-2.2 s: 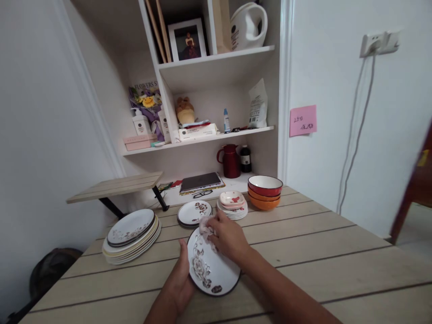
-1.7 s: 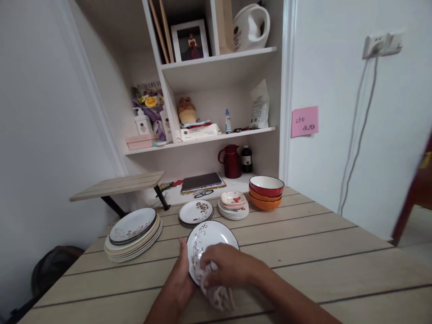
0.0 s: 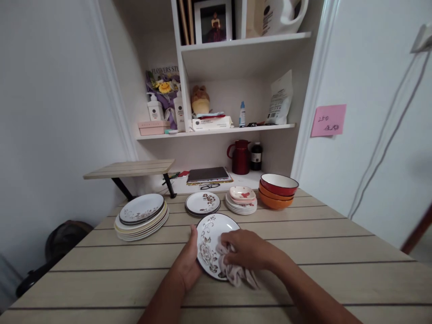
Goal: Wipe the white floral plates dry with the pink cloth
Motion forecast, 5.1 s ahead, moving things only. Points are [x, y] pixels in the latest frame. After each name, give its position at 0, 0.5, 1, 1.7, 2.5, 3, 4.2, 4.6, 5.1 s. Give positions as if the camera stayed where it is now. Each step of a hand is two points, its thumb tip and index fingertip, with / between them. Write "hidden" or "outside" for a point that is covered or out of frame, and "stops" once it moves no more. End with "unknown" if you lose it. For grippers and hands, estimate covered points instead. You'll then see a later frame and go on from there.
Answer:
pink cloth: [234, 268] [215, 233] [234, 276] [227, 228] [206, 226] [237, 268] [227, 234] [205, 238] [239, 260]
right hand: [229, 261]/[227, 252] [218, 230]/[214, 225] [229, 268]/[222, 258] [233, 225]/[226, 219] [208, 243]/[202, 226] [242, 259]/[228, 263] [236, 244]/[228, 237] [213, 243]/[205, 236] [239, 260]/[231, 253]

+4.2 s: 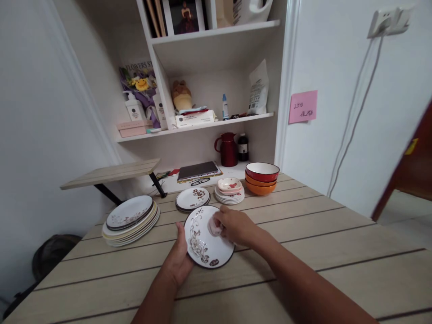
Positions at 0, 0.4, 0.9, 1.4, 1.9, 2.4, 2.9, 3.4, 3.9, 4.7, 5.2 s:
pink cloth: [215, 226] [194, 233] [228, 248] [204, 218] [215, 266] [220, 224] [202, 251] [230, 237] [201, 238] [210, 231] [214, 230]
right hand: [224, 233]/[217, 228] [201, 236]/[195, 230] [228, 248]/[221, 243] [208, 221]/[204, 216] [209, 263]/[203, 253] [220, 220]/[218, 216] [198, 247]/[195, 237] [225, 233]/[222, 227] [198, 233]/[198, 224] [218, 256]/[202, 215] [235, 242]/[213, 203]

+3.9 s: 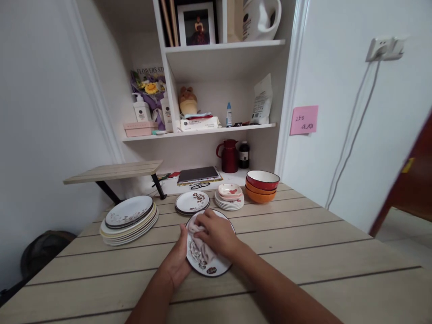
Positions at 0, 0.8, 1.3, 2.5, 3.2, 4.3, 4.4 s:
pink cloth: [200, 242] [209, 235] [213, 234] [207, 236] [206, 238] [208, 269] [193, 260]
right hand: [198, 236]/[197, 227] [216, 261]/[202, 219] [234, 248]/[215, 207] [211, 224]/[202, 218] [208, 238]/[203, 228] [218, 266]/[204, 269] [201, 259]/[190, 259]

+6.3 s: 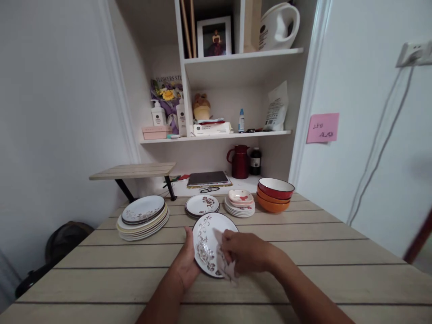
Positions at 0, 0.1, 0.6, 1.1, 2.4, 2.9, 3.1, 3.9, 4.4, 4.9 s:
pink cloth: [225, 260] [231, 246] [203, 227] [226, 255] [222, 225] [202, 242] [204, 246] [205, 244] [205, 242] [206, 238]
left hand: [191, 227]/[214, 227] [193, 228]/[214, 227] [196, 227]/[213, 224] [195, 227]/[215, 225] [200, 227]/[216, 226] [194, 226]/[216, 227] [204, 230]/[213, 228] [197, 228]/[204, 227] [192, 224]/[193, 222] [182, 224]/[184, 215]
right hand: [239, 275]/[232, 265] [240, 260]/[234, 249] [207, 253]/[202, 237] [234, 267]/[228, 257] [225, 228]/[223, 223] [213, 261]/[202, 257] [217, 255]/[206, 251] [219, 231]/[209, 237] [224, 234]/[209, 235] [228, 228]/[213, 230]

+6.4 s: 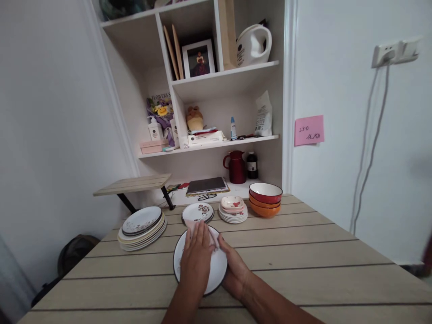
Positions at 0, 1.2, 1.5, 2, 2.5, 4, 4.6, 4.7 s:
pink cloth: [205, 234] [202, 242] [200, 242] [200, 240] [194, 238] [206, 238] [209, 243] [208, 239]
left hand: [208, 247]/[210, 225] [209, 248]/[202, 229] [207, 248]/[202, 231] [205, 248]/[201, 229] [202, 247]/[203, 228] [206, 247]/[211, 234] stops

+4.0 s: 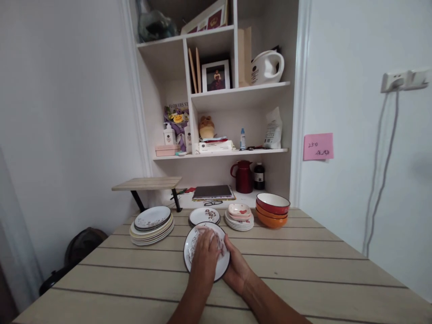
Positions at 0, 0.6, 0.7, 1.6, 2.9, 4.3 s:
left hand: [212, 249]/[218, 237] [215, 249]/[222, 241] [214, 247]/[220, 238] [226, 257]/[232, 241] [217, 245]/[218, 227] [205, 244]/[210, 236]

